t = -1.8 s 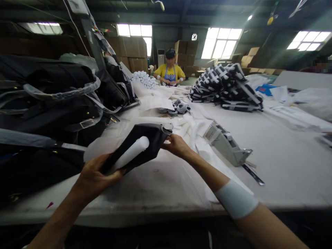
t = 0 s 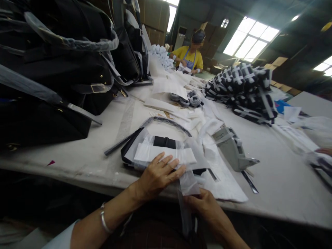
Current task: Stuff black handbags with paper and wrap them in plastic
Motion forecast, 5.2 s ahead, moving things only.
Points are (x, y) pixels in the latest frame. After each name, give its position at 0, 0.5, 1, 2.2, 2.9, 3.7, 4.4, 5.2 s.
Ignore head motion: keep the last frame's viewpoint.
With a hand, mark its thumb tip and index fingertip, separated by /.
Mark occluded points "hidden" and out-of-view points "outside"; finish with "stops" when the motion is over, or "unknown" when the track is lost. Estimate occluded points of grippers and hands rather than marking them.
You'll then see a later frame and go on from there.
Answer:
translucent plastic wrapping strip: (188, 184) (185, 187) (183, 182) (181, 197) (179, 198) (181, 162) (182, 158) (182, 155)
left hand: (174, 175)/(185, 169) (174, 179)/(184, 174) (176, 186)/(183, 170) (180, 176)/(181, 176) (179, 176)/(180, 177) (180, 174)/(183, 168) (184, 180)/(186, 169) (182, 175)/(189, 169)
right hand: (180, 195)/(182, 199) (196, 188)/(193, 188) (187, 174)/(183, 169) (191, 219)/(177, 218) (190, 214)/(178, 217) (179, 156)/(182, 159) (188, 136)/(190, 142) (243, 149)/(242, 153)

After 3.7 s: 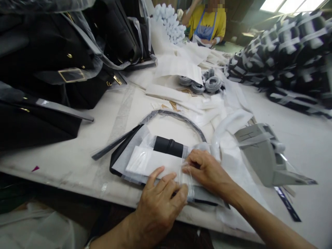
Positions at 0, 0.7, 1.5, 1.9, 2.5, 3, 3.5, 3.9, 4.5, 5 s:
black handbag with white padding: (163, 168) (163, 166) (156, 168) (160, 169) (163, 167) (164, 167) (165, 168) (161, 168) (152, 178) (157, 168)
translucent plastic wrapping strip: (187, 176) (188, 174) (190, 178) (197, 179) (186, 176) (186, 177) (184, 169) (186, 175) (184, 200) (184, 200)
left hand: (184, 197)/(188, 188) (189, 205)/(193, 189) (186, 203)/(197, 193) (187, 203)/(197, 193) (187, 205)/(193, 192) (185, 201)/(191, 187) (186, 202)/(192, 187) (187, 205)/(192, 189) (174, 211)/(176, 193) (154, 108)/(154, 105)
right hand: (185, 165)/(189, 170) (198, 139)/(202, 148) (289, 163)/(283, 166) outside (288, 194)/(289, 199) (185, 167)/(190, 166) (184, 155)/(186, 142) (163, 134)/(164, 121) (155, 151)/(153, 141) (152, 160)/(152, 146)

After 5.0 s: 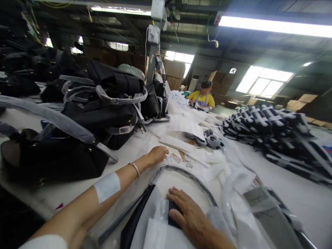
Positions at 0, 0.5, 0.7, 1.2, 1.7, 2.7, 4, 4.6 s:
white and brown hang tag: hidden hidden (171, 154) (168, 166) (163, 175) (152, 194) hidden (175, 192)
left hand: (169, 157)/(169, 153) (174, 150)/(171, 147) (174, 146)/(172, 145) (183, 141)/(173, 140) (182, 145)/(172, 145) (171, 178)/(171, 173) (152, 180)/(158, 177) (151, 177)/(150, 180)
right hand: (169, 213)/(167, 196) (169, 214)/(167, 197) (171, 210)/(169, 195) (183, 163)/(181, 159) (167, 170)/(171, 153) (169, 166)/(166, 170) (156, 182)/(159, 185) (156, 181)/(159, 185)

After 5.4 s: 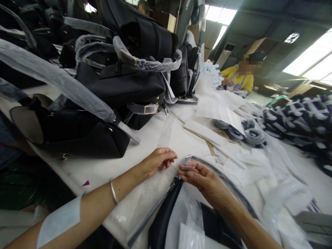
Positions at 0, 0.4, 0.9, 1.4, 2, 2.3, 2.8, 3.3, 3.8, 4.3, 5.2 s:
white and brown hang tag: (188, 168) (177, 165) (177, 163) (161, 155) (170, 159) stops
coiled plastic-wrapped shoulder strap: (235, 134) (235, 134) (235, 134) (235, 134) (231, 133) (236, 136) (242, 178) (206, 187) (209, 182) stops
left hand: (178, 154)/(176, 159) (182, 163)/(184, 164) (177, 163)/(171, 168) (154, 143)/(153, 146) (162, 142)/(162, 140) (162, 142)/(162, 142) (161, 143)/(162, 143) (161, 144)/(161, 144) (164, 144)/(163, 145) (166, 145)/(164, 147) (186, 157)/(188, 152)
right hand: (189, 173)/(186, 167) (175, 164)/(179, 160) (185, 165)/(184, 165) (200, 167)/(196, 164) (237, 139)/(234, 132) (239, 141)/(234, 134) (233, 171)/(232, 159) (215, 187)/(214, 180) (226, 137)/(221, 138) (211, 131)/(214, 131) (242, 194)/(236, 191)

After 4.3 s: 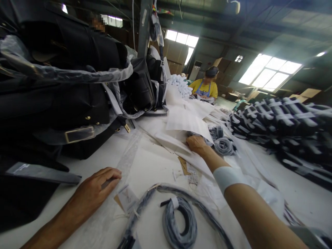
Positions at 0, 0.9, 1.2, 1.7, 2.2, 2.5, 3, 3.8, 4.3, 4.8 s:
coiled plastic-wrapped shoulder strap: (179, 223) (179, 223) (179, 220) (178, 220) (180, 225) (178, 219) (174, 217) (171, 213) (174, 218) (173, 213)
small brown card tag: hidden (191, 245) outside (186, 241) (188, 235) (189, 231) (183, 232) (175, 180) stops
left hand: (120, 180)/(121, 180) (140, 198)/(146, 187) (177, 220)/(179, 190) (177, 211)/(176, 201) (184, 213)/(179, 201) (179, 183)/(168, 208) (184, 193)/(171, 192) (190, 203)/(179, 195) (187, 198)/(178, 192) (183, 193)/(178, 192)
right hand: (185, 145)/(188, 143) outside outside (193, 248)/outside (187, 212)/(180, 214) (184, 212)/(182, 214) (183, 214)/(172, 199) (179, 214)/(173, 209) (182, 203)/(179, 205) (179, 196)/(182, 197)

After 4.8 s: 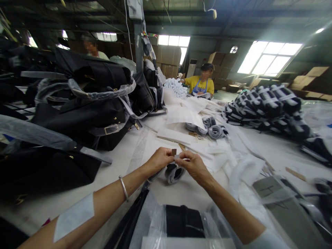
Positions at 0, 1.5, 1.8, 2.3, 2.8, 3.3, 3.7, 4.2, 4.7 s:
left hand: (179, 159)/(177, 161) (171, 154)/(171, 155) (176, 155)/(175, 157) (169, 170)/(177, 163) (170, 165)/(174, 162) (171, 165)/(172, 157) (172, 165)/(176, 158) (173, 166)/(174, 163) (171, 167)/(176, 161)
right hand: (176, 160)/(178, 162) (171, 160)/(178, 160) (174, 164)/(177, 162) (174, 161)/(178, 159) (173, 158)/(180, 160) (175, 155)/(178, 158) (173, 160)/(177, 161) (175, 156)/(178, 159) (174, 158)/(176, 154)

